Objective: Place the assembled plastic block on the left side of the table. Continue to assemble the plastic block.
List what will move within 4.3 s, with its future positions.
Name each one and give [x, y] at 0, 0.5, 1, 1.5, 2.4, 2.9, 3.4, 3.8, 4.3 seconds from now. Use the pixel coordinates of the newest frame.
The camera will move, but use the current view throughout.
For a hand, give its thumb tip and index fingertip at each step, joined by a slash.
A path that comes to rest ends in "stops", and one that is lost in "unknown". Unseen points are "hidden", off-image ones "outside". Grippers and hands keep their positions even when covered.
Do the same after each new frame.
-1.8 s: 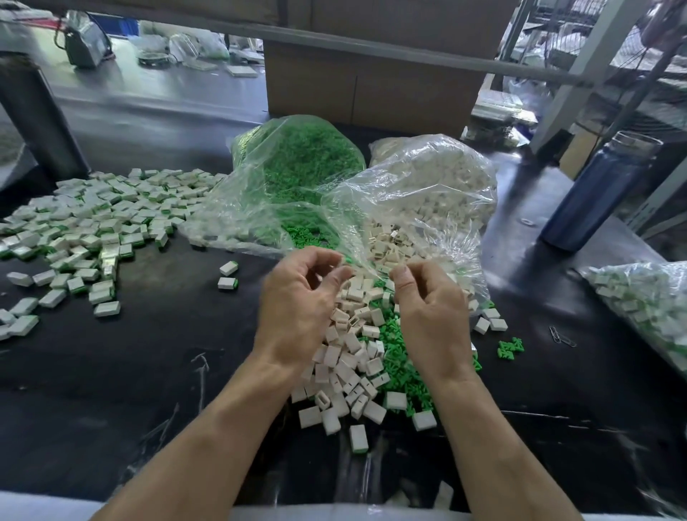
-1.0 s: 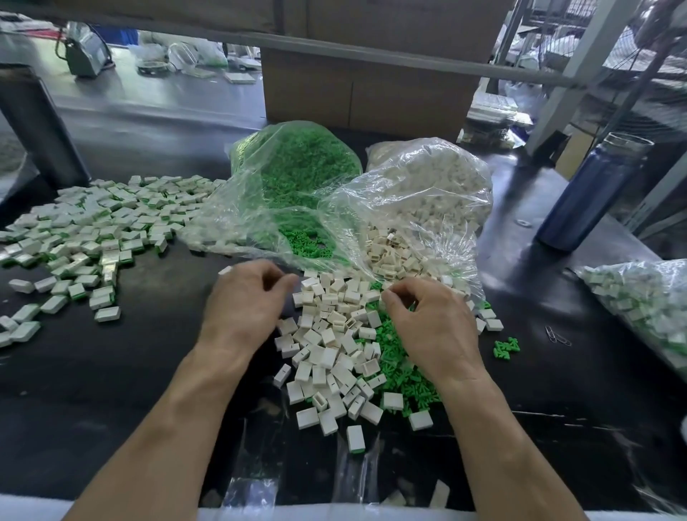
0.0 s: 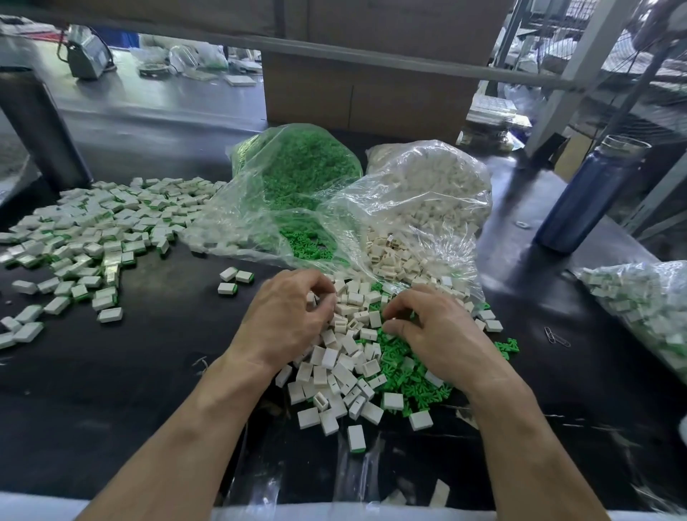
white plastic block shell: [312, 298] [323, 277] [346, 276] [356, 277] [359, 289] [362, 288] [364, 288] [362, 287] [358, 292]
small green plastic insert: hidden hidden [377, 285] [367, 280] [367, 288] [370, 284] [372, 282] [368, 282] [361, 289]
left hand: [335, 293]/[335, 291] [334, 279]/[336, 261] [350, 288]/[348, 270] [355, 281]/[356, 267] [358, 292]/[355, 282] [360, 291]/[359, 282] [370, 297]/[366, 282] [364, 298]/[364, 281] [362, 302]/[366, 294]
right hand: [379, 322]/[384, 321] [385, 299]/[386, 304] [386, 284]/[382, 278] [373, 286]/[369, 277] [372, 293]/[367, 288] [374, 289]/[374, 274] [378, 281]/[375, 275] [376, 282]/[372, 276] [365, 290]/[362, 282]

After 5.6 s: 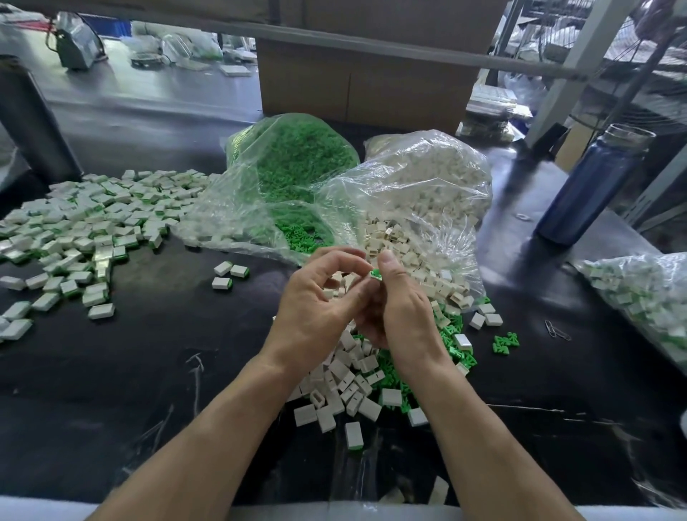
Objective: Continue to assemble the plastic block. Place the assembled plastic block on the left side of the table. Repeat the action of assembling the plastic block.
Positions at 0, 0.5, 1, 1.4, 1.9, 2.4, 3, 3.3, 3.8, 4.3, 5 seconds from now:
white plastic block shell: [372, 275] [377, 278] [381, 280] [382, 277] [296, 273] [239, 270] [239, 275] [239, 277] stops
small green plastic insert: [377, 274] [380, 275] [383, 276] [386, 276] hidden hidden hidden hidden [239, 289] stops
left hand: [375, 283]/[373, 277] [383, 284]/[382, 280] [387, 284]/[388, 282] [386, 284]/[386, 281] [299, 262]/[294, 254] [244, 268]/[241, 260] [341, 294]/[323, 292] [336, 296]/[320, 295] [331, 283]/[335, 268] [331, 269]/[333, 259] [331, 269]/[330, 257]
right hand: [386, 249]/[351, 302] [389, 253]/[343, 260] [394, 253]/[347, 268] [394, 253]/[347, 269] [397, 257]/[378, 287] [393, 264]/[388, 298] [388, 292]/[395, 295] [380, 301]/[383, 296] [372, 301]/[377, 300] [365, 301]/[375, 296] [367, 296]/[372, 290]

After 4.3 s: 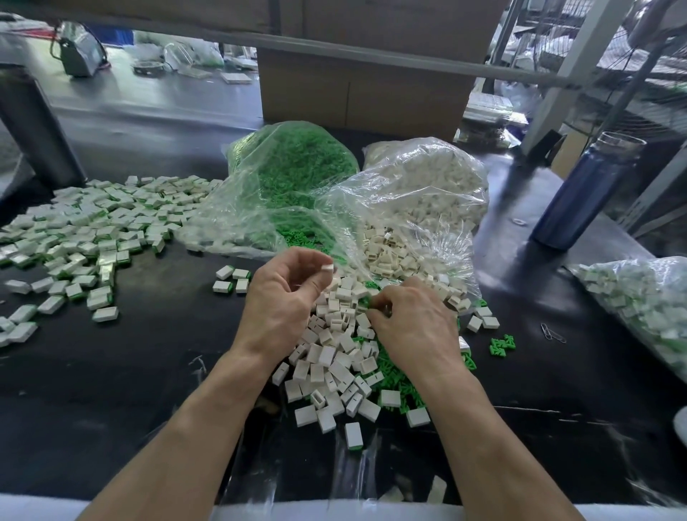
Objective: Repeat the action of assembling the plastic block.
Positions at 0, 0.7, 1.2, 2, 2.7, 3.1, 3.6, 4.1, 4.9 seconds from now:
white plastic block shell: [327, 269] [332, 273] [338, 271] [347, 275] [353, 280] [353, 282] [354, 280] [353, 278] [350, 276]
left hand: [331, 273]/[333, 263] [331, 272]/[330, 261] [335, 272]/[336, 263] [346, 278]/[347, 269] [349, 284]/[349, 276] [351, 288]/[350, 279] [353, 287]/[352, 283] stops
right hand: [364, 305]/[374, 300] [366, 299]/[371, 294] [373, 278]/[369, 272] [365, 282]/[367, 271] [367, 284]/[366, 276] [368, 284]/[367, 274] [365, 281]/[365, 274] [365, 277]/[364, 271] [359, 278]/[360, 275]

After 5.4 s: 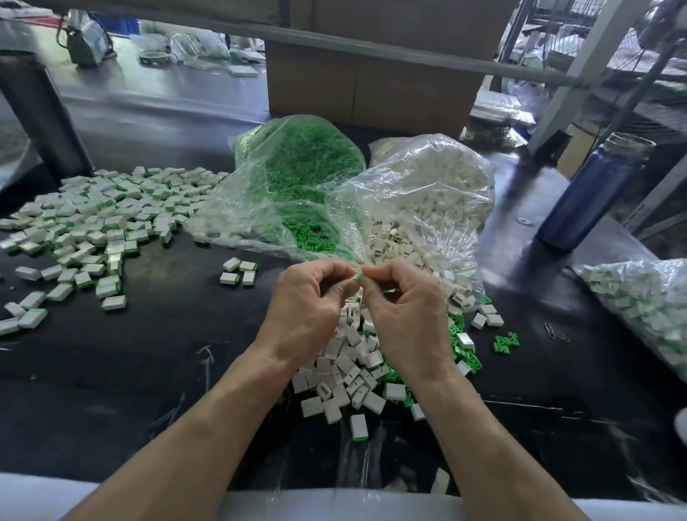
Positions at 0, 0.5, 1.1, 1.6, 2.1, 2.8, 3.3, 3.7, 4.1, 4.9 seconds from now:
white plastic block shell: [355, 276] [355, 273] [355, 272] [359, 271] [360, 274] [366, 265] [394, 277] [397, 274] [400, 274] [388, 268]
small green plastic insert: [360, 276] [359, 271] [359, 270] [364, 271] [365, 273] [373, 264] [398, 277] [401, 274] [404, 274] [393, 267]
left hand: [355, 284]/[364, 283] [356, 277]/[364, 278] [354, 276]/[361, 277] [358, 276]/[363, 276] [357, 278]/[363, 276] [363, 268]/[366, 265] [392, 281]/[395, 282] [395, 280]/[401, 277] [398, 281]/[403, 278] [389, 272]/[392, 271]
right hand: [361, 280]/[361, 279] [364, 276]/[362, 272] [364, 275]/[361, 270] [373, 274]/[368, 267] [368, 278]/[365, 274] [387, 258]/[369, 264] [400, 254]/[357, 262] [407, 256]/[368, 261] [410, 254]/[369, 258] [401, 249]/[355, 266]

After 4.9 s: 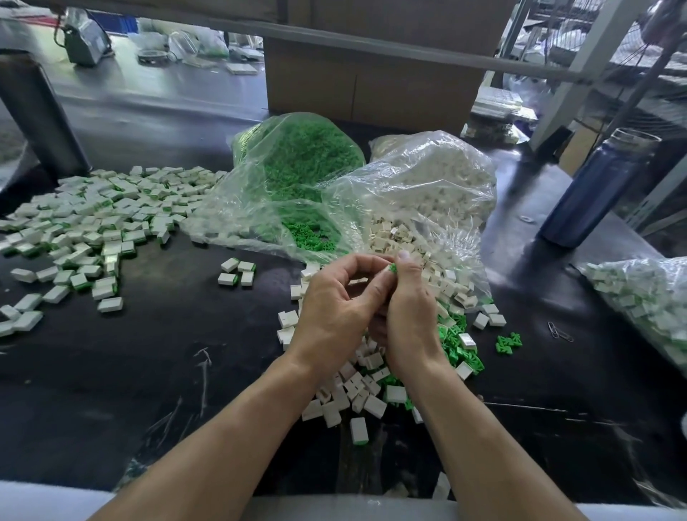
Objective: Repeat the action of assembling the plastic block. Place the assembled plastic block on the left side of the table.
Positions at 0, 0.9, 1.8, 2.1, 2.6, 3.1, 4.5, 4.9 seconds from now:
white plastic block shell: [389, 269] [390, 270] [384, 269] [348, 255] [355, 271] [360, 278] [238, 268] [238, 268]
small green plastic insert: [393, 267] [394, 269] [390, 269] [355, 256] [359, 270] [364, 278] hidden hidden
left hand: [390, 273]/[393, 271] [392, 276]/[394, 275] [385, 275]/[388, 272] [352, 259]/[350, 250] [356, 275]/[353, 269] [358, 282]/[358, 274] [308, 269]/[308, 273] [313, 280]/[315, 275]
right hand: [402, 248]/[354, 266] [400, 257]/[360, 261] [402, 241]/[351, 271] [403, 249]/[383, 272] [365, 277]/[361, 272] [368, 283]/[367, 282] [388, 289]/[391, 287] [394, 293]/[396, 289]

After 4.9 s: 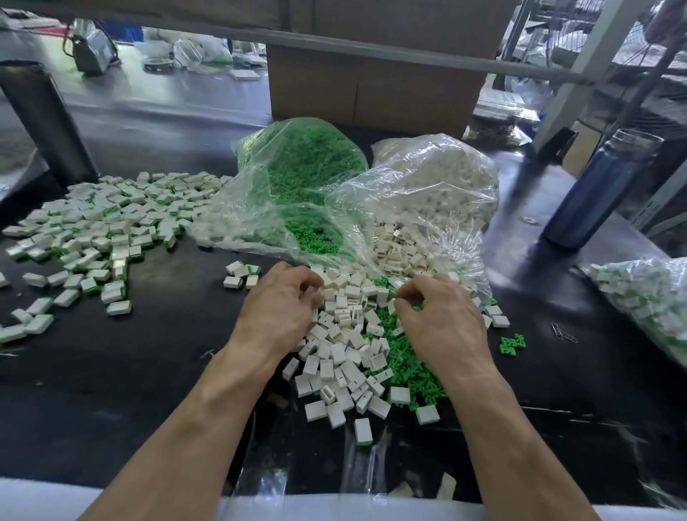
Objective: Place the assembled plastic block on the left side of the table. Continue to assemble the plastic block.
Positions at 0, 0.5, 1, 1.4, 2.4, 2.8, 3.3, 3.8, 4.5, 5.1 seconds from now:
white plastic block shell: hidden [330, 278] [341, 279] [359, 281] [361, 277] [362, 282] [362, 281] [361, 282] [359, 280] [360, 270]
small green plastic insert: hidden hidden hidden [378, 273] [371, 274] [370, 278] [366, 275] [364, 278] [363, 277] [370, 270]
left hand: [317, 282]/[319, 278] [336, 276]/[325, 271] [346, 289]/[350, 268] [363, 285]/[367, 270] [366, 283]/[363, 279] [367, 287]/[368, 283] [367, 289]/[368, 286] [361, 289]/[362, 287] [358, 287]/[363, 285] [362, 276]/[362, 266]
right hand: [397, 295]/[399, 291] [383, 290]/[390, 279] [393, 283]/[398, 282] [384, 276]/[379, 266] [375, 274]/[377, 261] [373, 276]/[371, 262] [370, 277]/[366, 265] [370, 279]/[367, 270] [368, 281]/[363, 271] [378, 271]/[376, 266]

